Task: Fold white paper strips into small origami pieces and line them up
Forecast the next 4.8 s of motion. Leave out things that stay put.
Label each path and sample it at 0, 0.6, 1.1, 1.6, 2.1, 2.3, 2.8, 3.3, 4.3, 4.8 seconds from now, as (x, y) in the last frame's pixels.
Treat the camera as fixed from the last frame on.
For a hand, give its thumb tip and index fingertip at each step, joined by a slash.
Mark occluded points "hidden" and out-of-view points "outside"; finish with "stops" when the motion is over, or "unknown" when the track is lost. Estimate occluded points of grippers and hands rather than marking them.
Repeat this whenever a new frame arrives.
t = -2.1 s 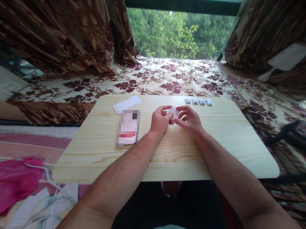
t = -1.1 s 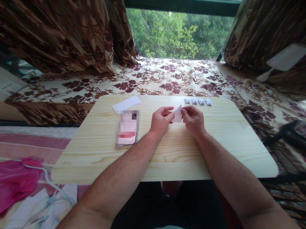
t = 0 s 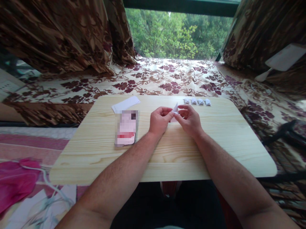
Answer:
partly folded white origami paper: (175, 111) (176, 114) (177, 117) (179, 118) (178, 118) (177, 117) stops
right hand: (174, 115)/(178, 108) (179, 112)/(179, 110) (181, 115)/(179, 112) (184, 114)/(184, 113) (185, 112)/(183, 111) (181, 115)/(181, 106) (180, 116)/(180, 106) (179, 117)/(179, 106) (191, 121)/(193, 114) unknown

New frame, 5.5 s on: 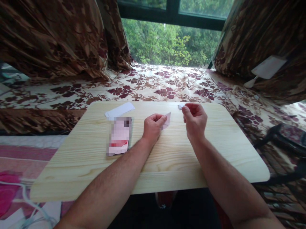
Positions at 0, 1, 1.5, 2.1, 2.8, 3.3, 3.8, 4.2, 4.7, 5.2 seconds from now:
partly folded white origami paper: (167, 120) (171, 123) (172, 122) (174, 121) (173, 124) (173, 124) (172, 119) (174, 115) (171, 117) (173, 118)
left hand: (168, 116)/(166, 119) (172, 119)/(169, 121) (174, 122)/(171, 125) (175, 123)/(172, 127) (175, 122)/(172, 126) (175, 123)/(172, 127) (173, 119)/(169, 121) (173, 122)/(166, 113) (171, 119)/(169, 112) (171, 121)/(171, 113)
right hand: (183, 106)/(184, 106) (174, 116)/(173, 118) (174, 116)/(174, 118) (176, 114)/(175, 118) (174, 117)/(175, 120) (174, 117)/(174, 121) (180, 110)/(174, 113) (183, 109)/(177, 110) (174, 116)/(173, 114) (175, 116)/(175, 115)

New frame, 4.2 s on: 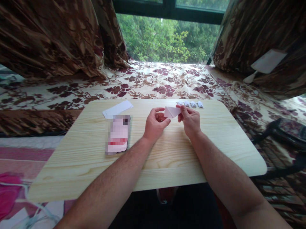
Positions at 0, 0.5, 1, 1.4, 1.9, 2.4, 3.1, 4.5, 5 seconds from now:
partly folded white origami paper: (172, 113) (169, 114) (171, 115) (169, 118) (169, 120) stops
left hand: (171, 120)/(164, 110) (169, 116)/(167, 109) (170, 118)/(169, 110) (168, 114)/(167, 114) (166, 114)/(165, 116) (175, 122)/(170, 112) (166, 115)/(164, 110) (164, 117)/(163, 115) (168, 116)/(166, 118)
right hand: (181, 105)/(176, 107) (172, 113)/(171, 111) (173, 113)/(173, 112) (171, 116)/(172, 115) (169, 117)/(169, 115) (168, 118)/(172, 118) (168, 117)/(170, 118) (174, 118)/(172, 116) (174, 117)/(172, 116)

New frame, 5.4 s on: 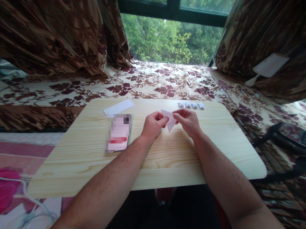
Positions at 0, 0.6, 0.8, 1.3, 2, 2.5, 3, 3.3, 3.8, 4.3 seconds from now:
partly folded white origami paper: (170, 120) (170, 122) (171, 124) (172, 126) (174, 128) (174, 129) (174, 129) (174, 129) (174, 129) (173, 126)
left hand: (170, 118)/(165, 120) (172, 120)/(167, 122) (173, 121)/(168, 123) (174, 123)/(169, 125) (174, 125)/(170, 128) (175, 125)/(169, 128) (175, 125)/(169, 129) (175, 125)/(170, 129) (175, 126)/(171, 129) (174, 123)/(169, 127)

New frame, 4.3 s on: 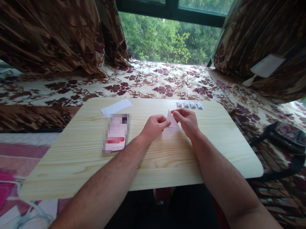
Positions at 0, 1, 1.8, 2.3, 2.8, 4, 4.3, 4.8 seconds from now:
partly folded white origami paper: (171, 125) (164, 128) (163, 125) (163, 121) (164, 117) (164, 116) (163, 116) (167, 119)
left hand: (172, 122)/(167, 127) (164, 116)/(162, 120) (164, 116)/(163, 120) (164, 114)/(163, 118) (163, 116)/(163, 113) (165, 117)/(164, 116) (166, 117)/(165, 118) (168, 119)/(168, 119)
right hand: (173, 112)/(172, 114) (168, 120)/(170, 124) (167, 120)/(170, 124) (168, 117)/(172, 122) (170, 114)/(173, 119) (164, 121)/(167, 114) (164, 120)/(165, 114) (171, 114)/(169, 112)

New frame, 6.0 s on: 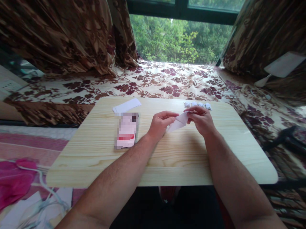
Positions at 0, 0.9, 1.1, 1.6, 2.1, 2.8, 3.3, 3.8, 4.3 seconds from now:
left hand: (177, 119)/(178, 115) (180, 120)/(178, 122) (176, 116)/(173, 118) (175, 115)/(173, 117) (173, 117)/(172, 119) stops
right hand: (187, 114)/(186, 112) (186, 113)/(184, 106) (187, 111)/(188, 106) (179, 117)/(180, 115) (178, 117)/(179, 115) (179, 117)/(178, 114) (180, 116)/(178, 114) (179, 117)/(177, 115) (180, 117)/(177, 112)

